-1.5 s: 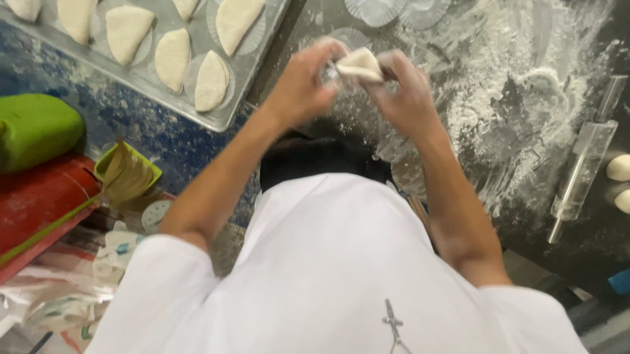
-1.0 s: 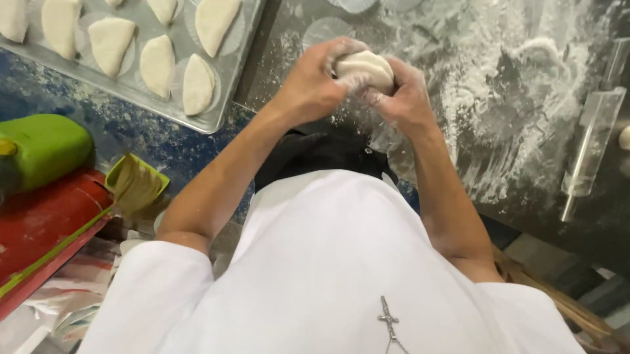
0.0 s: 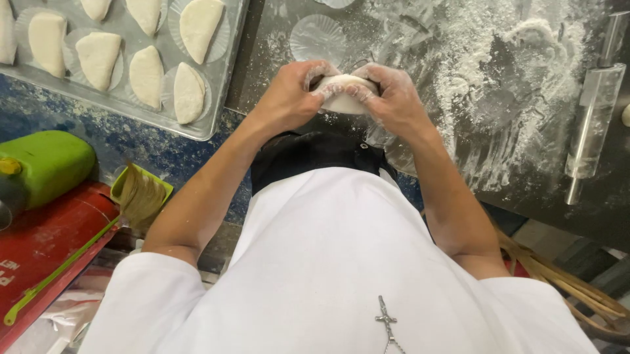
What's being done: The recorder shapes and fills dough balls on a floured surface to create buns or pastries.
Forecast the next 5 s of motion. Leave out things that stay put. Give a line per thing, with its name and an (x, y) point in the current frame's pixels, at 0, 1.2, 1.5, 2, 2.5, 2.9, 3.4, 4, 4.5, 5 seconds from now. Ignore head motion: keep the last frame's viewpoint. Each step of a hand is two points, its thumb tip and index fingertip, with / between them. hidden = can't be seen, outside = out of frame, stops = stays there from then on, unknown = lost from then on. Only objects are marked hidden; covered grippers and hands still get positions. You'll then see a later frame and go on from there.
folded half-moon dough piece: (345, 93) (312, 53) (306, 52) outside outside outside hidden hidden hidden hidden
white fluted paper liner: (318, 40) (318, 40) (302, 61) (242, 3) outside outside hidden hidden hidden hidden
left hand: (332, 91)/(339, 79) (295, 36)/(287, 28) (292, 50)/(289, 35) (237, 1)/(232, 6) (201, 34)/(202, 21) outside (457, 179)/(460, 183) (401, 257)/(389, 262) (380, 253)/(372, 253) (368, 259)/(358, 261)
right hand: (349, 89)/(347, 84) (345, 45)/(350, 24) (309, 50)/(316, 37) outside outside (355, 95)/(366, 67) (447, 212)/(447, 198) (411, 299)/(425, 282) unknown

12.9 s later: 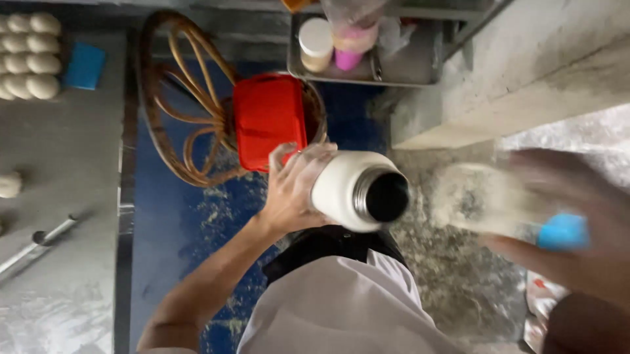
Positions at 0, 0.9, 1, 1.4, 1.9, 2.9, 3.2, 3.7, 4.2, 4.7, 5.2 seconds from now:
white insulated bottle: (352, 189) (390, 72) (386, 65) (378, 65) (356, 75) (356, 156) stops
white bottle cap: hidden (420, 60) (413, 52) (398, 46) (385, 52) hidden hidden hidden hidden hidden hidden
round piece of dough: hidden hidden hidden hidden hidden hidden outside (10, 58) outside (27, 242) (35, 245)
left hand: (352, 222)/(332, 157) (423, 99)/(394, 74) (423, 92)/(393, 70) (420, 86)/(389, 74) (399, 94)/(367, 74) (190, 229)/(182, 223) (166, 228)/(163, 224) (75, 246)/(73, 243) (29, 271)/(26, 268) (40, 298)/(40, 294) (52, 293)/(41, 293)
right hand: (476, 247)/(474, 175) (415, 55)/(440, 66) (407, 48)/(428, 43) (389, 48)/(412, 45) (377, 51)/(401, 49) (220, 187)/(224, 176) (142, 163)/(136, 152) (30, 63)/(22, 39) (18, 247)/(11, 231) (25, 259)/outside (30, 264)/outside

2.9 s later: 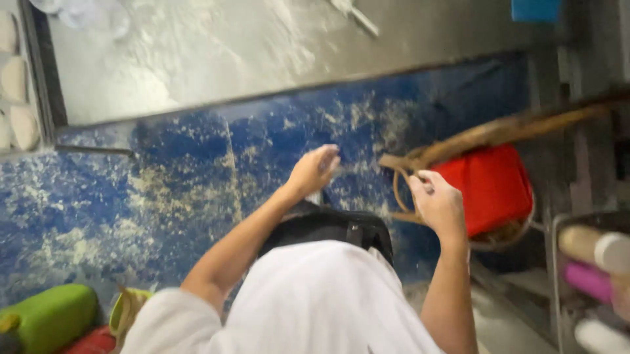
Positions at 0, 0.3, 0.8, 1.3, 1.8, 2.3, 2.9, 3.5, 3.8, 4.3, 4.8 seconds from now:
round piece of dough: hidden outside outside outside (232, 11) (231, 20) (253, 23) (260, 15) outside outside outside
metal rolling pin: (343, 5) (343, 5) (343, 5) (343, 5) (343, 5) (343, 5) (343, 5) (343, 5) (343, 5) outside outside
left hand: (336, 163)/(335, 151) (327, 140)/(326, 133) (260, 60)/(258, 56) (211, 27)/(211, 23) (185, 49)/(186, 46) (192, 57)/(185, 46) outside (264, 33)/(263, 25) (267, 22)/outside (243, 20)/(232, 20) (230, 30)/(215, 7)
right hand: (415, 180)/(422, 176) (407, 95)/(409, 83) outside (230, 7)/outside (210, 15)/outside (206, 22)/outside (302, 8)/outside (328, 29)/(337, 4) (330, 36)/(336, 16) (382, 24)/(391, 9) (389, 35)/(390, 27)

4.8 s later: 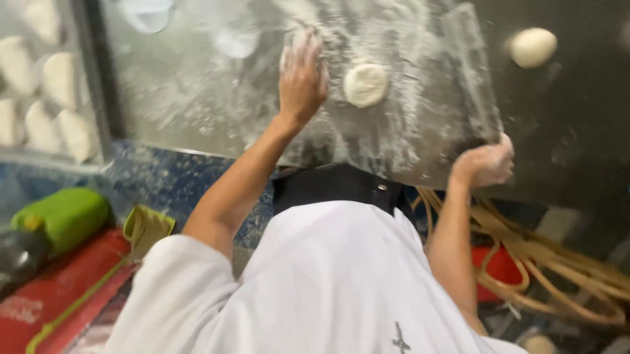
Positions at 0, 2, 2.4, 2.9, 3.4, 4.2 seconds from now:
round piece of dough: (365, 85) (365, 85) (365, 85) (364, 69) (358, 65) (358, 65)
metal rolling pin: (474, 74) (361, 54) (339, 85) (462, 98) (424, 82) (348, 57)
left hand: (322, 67)/(317, 38) (272, 1)/(269, 9) (260, 40)/(264, 43) (354, 52)/(359, 41) (332, 51)/(327, 41) (255, 43)/(260, 44)

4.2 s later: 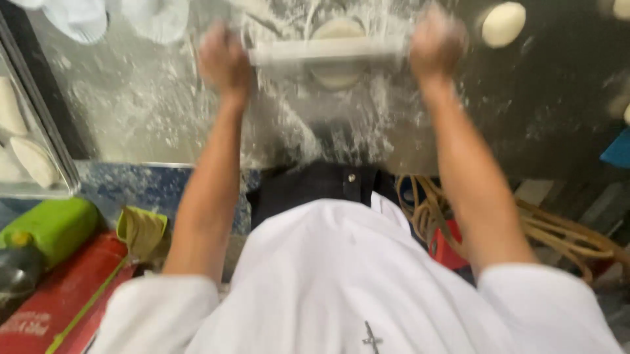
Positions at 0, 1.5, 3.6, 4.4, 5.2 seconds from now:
round piece of dough: (338, 53) (338, 53) (352, 47) (347, 62) (349, 39)
metal rolling pin: (330, 51) (334, 55) (461, 58) stops
left hand: (225, 47)/(232, 47) (234, 19)/(240, 24) outside (144, 61)/(128, 43) (335, 49)/(336, 57)
right hand: (430, 32)/(422, 43) (426, 27)/(417, 39) (361, 18)/(364, 9) (359, 57)/(365, 49) (369, 64)/(369, 64)

